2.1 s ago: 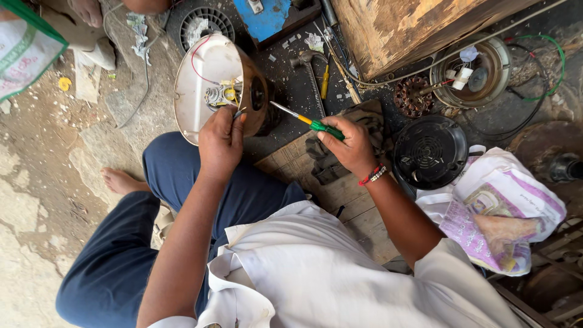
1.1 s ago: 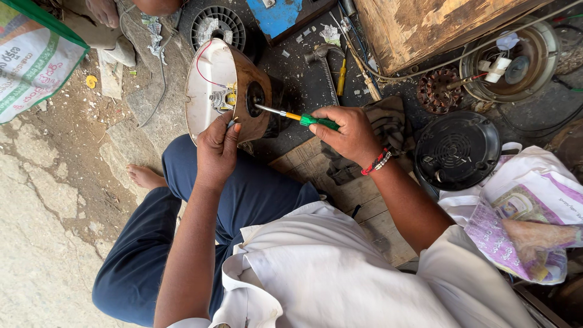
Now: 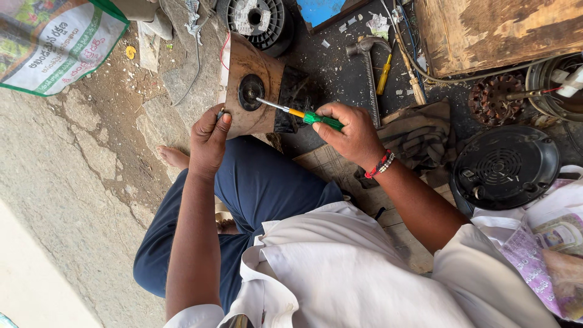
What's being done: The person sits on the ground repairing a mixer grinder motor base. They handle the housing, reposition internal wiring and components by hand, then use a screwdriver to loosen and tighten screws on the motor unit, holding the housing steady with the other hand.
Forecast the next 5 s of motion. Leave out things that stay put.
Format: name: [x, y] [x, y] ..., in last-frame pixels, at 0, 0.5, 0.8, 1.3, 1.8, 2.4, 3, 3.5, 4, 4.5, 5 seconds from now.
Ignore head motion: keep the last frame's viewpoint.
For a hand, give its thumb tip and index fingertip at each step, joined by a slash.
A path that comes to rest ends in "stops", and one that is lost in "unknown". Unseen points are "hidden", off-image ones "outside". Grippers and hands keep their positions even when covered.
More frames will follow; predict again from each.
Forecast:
green-handled screwdriver with yellow collar: [303, 115] [316, 115] [323, 120] [314, 126] [322, 114] [331, 115] [342, 117] [339, 110] [342, 108] [345, 115] [345, 115]
left hand: [229, 117]/[231, 108] [254, 119]/[253, 109] [260, 120]/[261, 109] [260, 120]/[260, 109] [262, 120]/[262, 110] [267, 121]/[266, 109] [279, 129]/[276, 116] [287, 127]/[286, 113] [290, 128]/[289, 114] [291, 130]/[291, 116] [283, 130]/[283, 116]
right hand: [316, 124]/[317, 117] [328, 124]/[334, 115] [334, 130]/[339, 122] [323, 136]/[330, 125] [331, 126]/[333, 115] [341, 127]/[343, 117] [351, 128]/[364, 125] [360, 118]/[367, 115] [363, 115]/[372, 113] [364, 123]/[370, 116] [362, 125]/[361, 111]

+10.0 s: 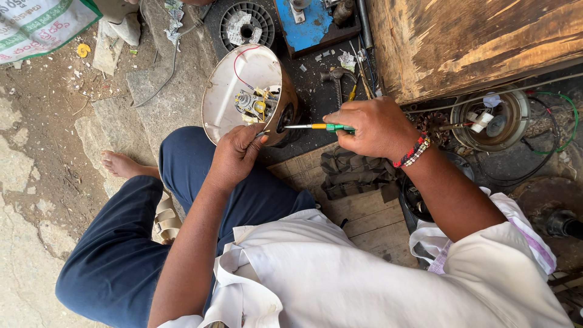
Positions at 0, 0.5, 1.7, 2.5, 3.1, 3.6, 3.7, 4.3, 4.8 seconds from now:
right hand: [338, 132]/[327, 121] [344, 129]/[334, 117] [333, 140]/[327, 127] [331, 137]/[326, 122] [331, 145]/[328, 129] [332, 140]/[328, 124] [334, 137]/[332, 120] [334, 139]/[330, 120] [337, 147]/[332, 130]

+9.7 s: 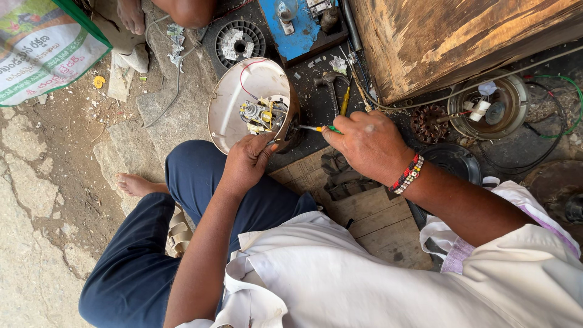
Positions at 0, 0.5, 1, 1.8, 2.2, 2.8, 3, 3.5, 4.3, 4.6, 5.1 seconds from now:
green-handled screwdriver with yellow collar: [328, 129] [328, 140] [327, 138] [326, 138] [324, 139] [329, 134] [325, 141] [337, 130] [349, 108] [345, 116] [332, 127]
right hand: [336, 139]/[328, 135] [339, 147]/[331, 134] [338, 147]/[329, 135] [334, 147]/[328, 131] [332, 148]/[328, 132] [337, 143]/[333, 128] [333, 150]/[327, 134] [349, 138]/[338, 126] [360, 118]/[350, 105] [357, 125]/[346, 110] [345, 141]/[333, 127]

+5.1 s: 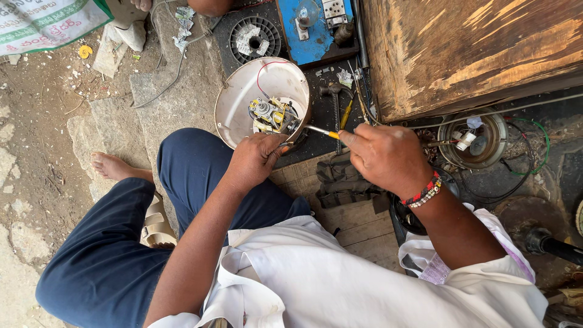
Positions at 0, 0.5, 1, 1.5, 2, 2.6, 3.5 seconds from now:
green-handled screwdriver with yellow collar: [341, 137] [337, 138] [345, 134] [342, 140] [333, 150] [345, 120] [366, 105]
left hand: [285, 150]/[286, 140] [285, 150]/[285, 140] [287, 150]/[287, 140] [285, 151]/[285, 142] [286, 149]/[286, 140] [278, 148]/[279, 140] [273, 144]/[274, 134]
right hand: [351, 151]/[342, 137] [353, 152]/[342, 138] [355, 147]/[347, 134] [355, 153]/[344, 138] [345, 158]/[336, 145] [354, 129]/[349, 115] [393, 81]/[392, 64]

